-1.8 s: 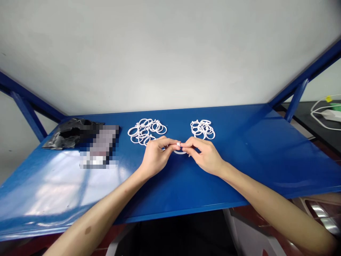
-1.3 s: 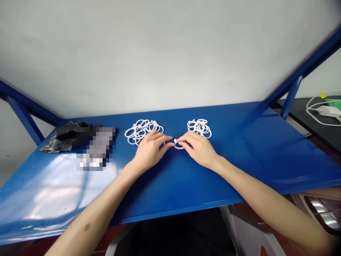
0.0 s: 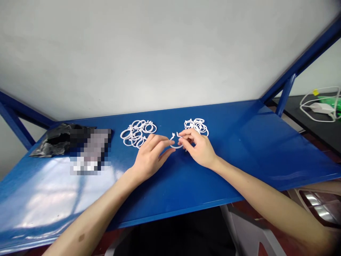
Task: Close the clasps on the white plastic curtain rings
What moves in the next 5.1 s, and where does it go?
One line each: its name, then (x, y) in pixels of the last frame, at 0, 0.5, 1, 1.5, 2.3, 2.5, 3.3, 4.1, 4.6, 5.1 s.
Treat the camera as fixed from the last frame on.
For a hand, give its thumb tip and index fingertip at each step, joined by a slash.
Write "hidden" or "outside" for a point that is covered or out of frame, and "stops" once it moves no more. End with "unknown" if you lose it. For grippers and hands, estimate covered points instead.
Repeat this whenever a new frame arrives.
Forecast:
white plastic curtain ring: (176, 142) (175, 153) (173, 145) (173, 150) (204, 127) (204, 128) hidden hidden hidden hidden
white plastic curtain ring: hidden hidden hidden hidden (156, 145) (156, 146) (169, 152) (178, 147) (177, 148) (176, 150)
white plastic curtain ring: hidden hidden hidden hidden hidden (154, 146) (164, 159) (162, 152) stops
left hand: (172, 148)/(174, 144) (172, 145)/(172, 146) (169, 142)/(169, 140) (173, 145)/(171, 146) (150, 139)/(154, 140) (153, 139)/(154, 142) (168, 146)/(166, 148) (171, 156)/(169, 145) (168, 143)/(169, 145) (172, 145)/(173, 147)
right hand: (180, 140)/(178, 136) (176, 144)/(175, 146) (176, 146)/(173, 141) (176, 149)/(169, 149) (201, 122)/(201, 123) (200, 121)/(200, 122) (172, 151)/(170, 148) (177, 141)/(174, 142) (176, 143)/(171, 143) (175, 146)/(177, 149)

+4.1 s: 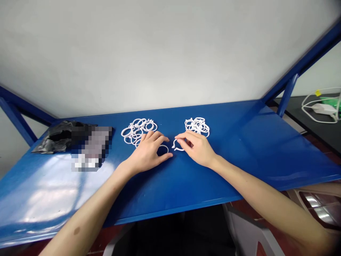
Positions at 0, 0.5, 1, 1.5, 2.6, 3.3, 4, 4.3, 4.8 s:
white plastic curtain ring: (179, 145) (178, 146) (177, 148) (178, 152) (211, 125) stops
white plastic curtain ring: (163, 151) (163, 151) (163, 151) hidden (164, 152) (165, 149) (173, 147) stops
left hand: (172, 154)/(170, 143) (169, 142)/(170, 144) (172, 144)/(173, 146) (167, 147)/(172, 151) (162, 145)/(162, 148) (166, 154)/(167, 156) (169, 142)/(170, 143) (167, 145)/(172, 148) (170, 144)/(173, 145)
right hand: (178, 139)/(175, 141) (177, 142)/(172, 142) (176, 144)/(177, 148) (175, 150)/(175, 153) (208, 120)/(207, 123) (209, 114)/(210, 118) (176, 144)/(174, 145) (175, 149)/(175, 152) (176, 147)/(175, 149)

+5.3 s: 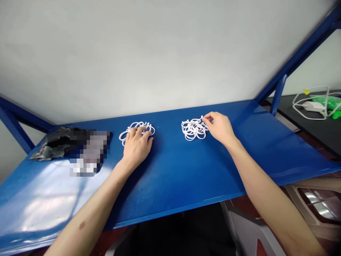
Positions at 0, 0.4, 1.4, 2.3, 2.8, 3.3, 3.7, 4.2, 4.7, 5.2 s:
white plastic curtain ring: (207, 122) (208, 124) (211, 136) stops
white plastic curtain ring: (150, 130) (152, 131) (161, 136) (172, 150) (175, 145) (203, 127) (202, 134) stops
white plastic curtain ring: (139, 147) (139, 147) (139, 147) (139, 147) (147, 147) (154, 148) (155, 150) (160, 147) (169, 148) (170, 152)
left hand: (151, 137)/(151, 134) (154, 136)/(153, 137) (163, 142)/(164, 142) (166, 145)/(168, 151) (165, 144)/(163, 143) (161, 148)/(162, 147) (152, 146)/(154, 143) (159, 141)/(161, 140) (168, 145)/(165, 146) (166, 147)/(165, 153)
right hand: (205, 118)/(204, 120) (204, 120)/(203, 122) (178, 137)/(176, 133) (173, 148)/(169, 150) (175, 141)/(171, 142) (200, 122)/(198, 124) (201, 129)/(199, 131) (180, 136)/(178, 134) (174, 147)/(170, 142) (172, 151)/(170, 155)

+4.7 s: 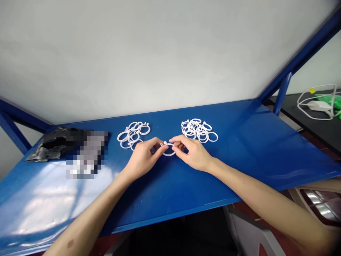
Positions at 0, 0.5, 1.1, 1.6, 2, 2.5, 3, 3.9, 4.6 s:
white plastic curtain ring: (169, 149) (169, 153) (193, 136) (191, 139) hidden hidden hidden (191, 148) (191, 148)
white plastic curtain ring: hidden hidden hidden hidden (151, 131) (170, 144) (170, 150) (187, 134) (184, 136)
white plastic curtain ring: hidden hidden hidden hidden hidden hidden (144, 131) (146, 134) (159, 133)
left hand: (167, 146)/(164, 147) (166, 149)/(164, 154) (142, 137)/(142, 133) (142, 134)/(142, 130) (153, 136)/(152, 137) (172, 153)/(171, 153) (165, 146)/(166, 151) (148, 137)/(148, 137) (160, 140)/(161, 140)
right hand: (173, 148)/(169, 143) (171, 153)/(169, 157) (191, 133)/(189, 135) (191, 133)/(189, 134) (179, 140)/(176, 138) (175, 144)/(174, 141) (173, 151)/(172, 153) (185, 131)/(184, 132) (182, 133)/(181, 133)

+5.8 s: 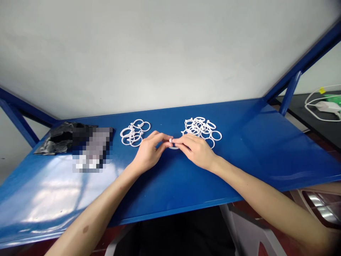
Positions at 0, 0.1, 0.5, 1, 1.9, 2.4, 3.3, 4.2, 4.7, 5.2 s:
white plastic curtain ring: (175, 144) (179, 135) (188, 127) (188, 130) (181, 132) stops
white plastic curtain ring: (145, 127) (147, 127) (152, 129) (159, 131) (176, 136) (173, 147) (211, 128) hidden hidden hidden
white plastic curtain ring: hidden hidden hidden hidden hidden hidden hidden (133, 130) (173, 144) (175, 149)
left hand: (171, 141)/(172, 140) (165, 136)/(165, 131) (154, 132)/(155, 133) (159, 133)/(160, 135) (169, 144)/(176, 141) (168, 143)/(169, 150) (139, 133)/(140, 131) (139, 127)/(139, 128) (173, 141)/(169, 139) (172, 145)/(171, 148)
right hand: (177, 145)/(172, 145) (182, 134)/(178, 133) (189, 123)/(188, 123) (188, 124)/(187, 124) (183, 135)/(176, 130) (177, 146)/(171, 145) (208, 123)/(205, 125) (194, 130)/(193, 129) (177, 147)/(175, 140) (178, 149)/(173, 150)

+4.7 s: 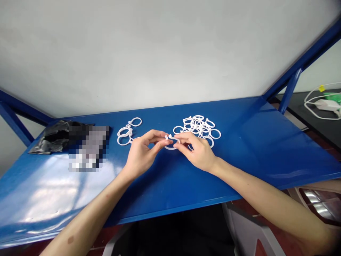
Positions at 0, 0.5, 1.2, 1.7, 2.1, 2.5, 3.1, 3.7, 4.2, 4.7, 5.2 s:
white plastic curtain ring: (171, 143) (173, 148) (198, 142) stops
white plastic curtain ring: (138, 143) (138, 143) (139, 142) (149, 143) (171, 150) (173, 143) (174, 151) (175, 149) (174, 154) (217, 126) hidden
white plastic curtain ring: (136, 122) (136, 122) (136, 122) (136, 122) (136, 122) (136, 122) (136, 122) (136, 122) (136, 122) (136, 122) (143, 124)
left hand: (171, 140)/(167, 137) (170, 144)/(169, 146) (138, 140)/(144, 134) (148, 137)/(150, 138) (169, 144)/(170, 142) (166, 137)/(165, 135) (171, 145)/(169, 151) (172, 146)/(170, 146) (171, 146)/(168, 148) (143, 130)/(141, 121) (145, 128)/(146, 128)
right hand: (175, 145)/(173, 139) (176, 148)/(171, 148) (196, 135)/(194, 140) (188, 132)/(188, 134) (173, 149)/(171, 146) (177, 140)/(170, 134) (174, 147)/(171, 149) (175, 145)/(171, 146) (175, 149)/(170, 152) (213, 125)/(213, 128) (210, 119)/(208, 117)

